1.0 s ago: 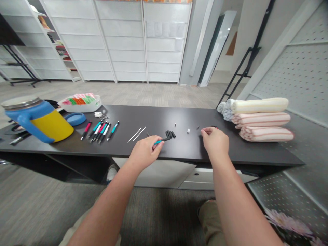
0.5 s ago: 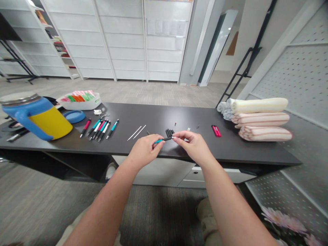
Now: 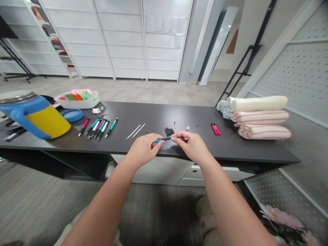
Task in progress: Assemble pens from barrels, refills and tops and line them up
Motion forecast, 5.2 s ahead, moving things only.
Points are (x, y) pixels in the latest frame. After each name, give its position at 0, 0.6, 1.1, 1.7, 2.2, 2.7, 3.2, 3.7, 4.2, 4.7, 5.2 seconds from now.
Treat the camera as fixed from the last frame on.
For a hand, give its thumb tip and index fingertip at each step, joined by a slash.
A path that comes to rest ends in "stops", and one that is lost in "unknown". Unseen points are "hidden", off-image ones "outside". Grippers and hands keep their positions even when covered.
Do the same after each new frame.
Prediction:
teal pen with black grip: (161, 139) (161, 141) (162, 141) (162, 141) (162, 138) (128, 123) (116, 121) (117, 127) stops
pink pen barrel: (214, 129) (214, 129) (214, 129) (214, 129) (214, 129) (214, 129) (214, 129) (215, 129) (186, 122) (163, 140) (166, 143)
white pen refill: (133, 132) (133, 132) (133, 132) (133, 132) (133, 132) (133, 132) (133, 132) (133, 132) (133, 132) (135, 122) (176, 134)
silver pen tip: (172, 138) (173, 140) (173, 141) hidden hidden (142, 122) (126, 135) hidden hidden hidden (113, 138)
left hand: (162, 143)/(163, 142) (163, 144)/(165, 143) (163, 145)/(165, 143) (163, 144)/(167, 139) (160, 140)/(162, 138) (131, 126)/(132, 123) (121, 128)/(125, 125) (122, 131)/(121, 132) (132, 134)/(129, 137) (130, 128)/(129, 130) (165, 141)/(166, 140)
right hand: (172, 139)/(171, 140) (173, 138)/(173, 146) (174, 140)/(175, 146) (173, 139)/(180, 148) (172, 137)/(177, 147) (207, 127)/(206, 127) (212, 132)/(216, 131) (214, 132)/(215, 133) (190, 129)/(188, 127) (167, 143)/(166, 142) (182, 130)/(174, 134)

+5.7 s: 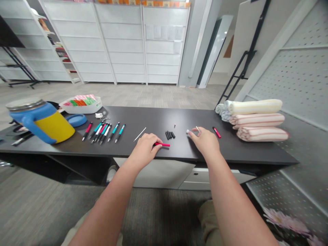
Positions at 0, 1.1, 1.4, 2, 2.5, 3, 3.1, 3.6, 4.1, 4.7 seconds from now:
pink pen barrel: (162, 144) (160, 140) (160, 140) (158, 135) (159, 138) (159, 139) (158, 138) (160, 140) (157, 136) (161, 140)
white pen refill: (194, 128) (180, 139) (180, 139) (184, 136) (169, 137) (169, 138) (170, 137) (170, 131) (170, 124) (174, 136)
small white plastic pen part: (188, 131) (170, 140) (170, 140) hidden hidden hidden hidden hidden hidden hidden
left hand: (161, 145)/(163, 146) (160, 142)/(161, 142) (160, 142)/(161, 141) (159, 139)/(160, 137) (159, 141)/(160, 140) (160, 141)/(161, 140) (159, 141)/(160, 140) (161, 143)/(162, 142) (159, 139)/(159, 138) (163, 143)/(162, 142)
right hand: (191, 133)/(193, 132) (171, 141)/(170, 142) (171, 141)/(170, 142) (178, 135)/(177, 135) (172, 139)/(168, 139) (172, 139)/(168, 138) (173, 138)/(170, 137) (173, 139)/(167, 134) (171, 137)/(171, 135) (170, 138)/(170, 138)

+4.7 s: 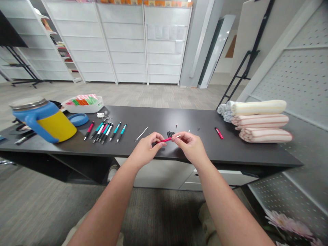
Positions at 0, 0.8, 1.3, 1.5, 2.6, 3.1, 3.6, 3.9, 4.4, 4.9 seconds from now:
pink pen barrel: (165, 140) (164, 142) (147, 126) (136, 127) (153, 138) (160, 141) (159, 136) stops
white pen refill: (176, 137) (176, 138) (148, 119) (139, 120) (159, 137) (166, 142) (166, 135) stops
small metal spring: hidden hidden hidden (150, 135) (168, 140) (170, 142) (175, 135) (174, 135) (172, 135) (171, 136)
left hand: (165, 143)/(164, 142) (165, 144)/(164, 143) (149, 131)/(149, 130) (140, 131)/(140, 130) (163, 140)/(161, 138) (171, 145)/(169, 142) (161, 137)/(162, 140) (163, 140)/(163, 142) stops
right hand: (173, 138)/(172, 139) (172, 139)/(171, 140) (170, 139)/(170, 134) (170, 139)/(168, 140) (169, 138)/(168, 143) (172, 142)/(172, 147) (177, 134)/(177, 136) (175, 134)/(174, 134) (173, 135)/(172, 135) (173, 135)/(171, 135)

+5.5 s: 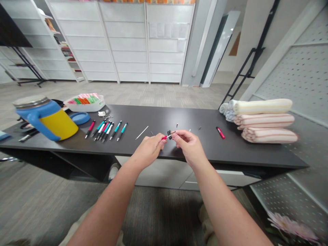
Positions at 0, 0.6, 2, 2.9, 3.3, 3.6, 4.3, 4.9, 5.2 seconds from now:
pink pen barrel: (163, 138) (158, 132) (156, 134) (156, 133) (152, 136) (155, 136) (162, 140) stops
white pen refill: (169, 136) (161, 126) (162, 130) (161, 129) (159, 135) (162, 136) hidden hidden hidden
black pen front section: hidden hidden (161, 138) (164, 139) (171, 137) (172, 137) (168, 140) (169, 142) (169, 143)
small metal spring: (171, 135) (161, 126) (162, 129) (162, 128) (160, 135) (162, 136) hidden hidden hidden
left hand: (166, 141)/(164, 148) (159, 134)/(163, 139) (158, 136)/(158, 139) (157, 136)/(159, 139) (153, 137)/(153, 137) (156, 139)/(156, 138) (162, 143)/(162, 142) stops
right hand: (173, 135)/(172, 134) (177, 133)/(174, 132) (164, 141)/(166, 138) (168, 140)/(167, 141) (174, 141)/(172, 139) (174, 139)/(172, 137) (170, 142)/(168, 141) (169, 144)/(168, 145) (168, 144)/(168, 145)

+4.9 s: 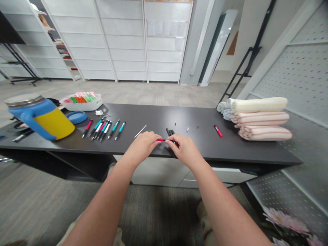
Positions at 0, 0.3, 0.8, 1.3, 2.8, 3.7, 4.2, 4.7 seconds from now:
black pen front section: (167, 140) (167, 141) (168, 142) (168, 141) (166, 138) (163, 134) (164, 137) (165, 138)
right hand: (167, 142)/(167, 144) (167, 143)/(167, 143) (166, 143)/(166, 142) (166, 143)/(166, 143) (177, 137)/(177, 134) (174, 136)/(172, 132) (173, 137)/(171, 135) (171, 140)/(167, 135)

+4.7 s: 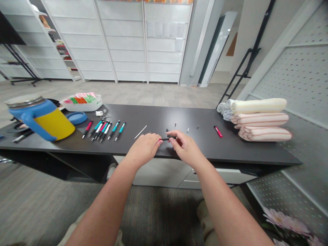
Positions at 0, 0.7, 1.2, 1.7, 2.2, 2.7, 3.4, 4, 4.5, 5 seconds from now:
pink pen barrel: (160, 139) (157, 138) (158, 139) (164, 144) (175, 152) (173, 151) (170, 150) (165, 146) (156, 137) (158, 139)
black rubber grip sleeve: (173, 138) (173, 136) (174, 138) (177, 143) (180, 152) (177, 150) (174, 148) (174, 142) (163, 134) (165, 136)
left hand: (161, 142)/(160, 143) (160, 141)/(161, 140) (160, 142)/(161, 141) (167, 147)/(165, 147) (175, 155)/(173, 155) (176, 156)/(175, 155) (175, 152)/(173, 155) (172, 147)/(168, 152) (160, 139)/(160, 140) (163, 141)/(161, 142)
right hand: (171, 140)/(167, 136) (172, 140)/(172, 136) (170, 141)/(170, 139) (191, 129)/(175, 129) (190, 130)/(168, 132) (185, 130)/(165, 135) (203, 125)/(179, 128) (193, 131)/(192, 127) (199, 130)/(198, 125) (199, 129)/(198, 127)

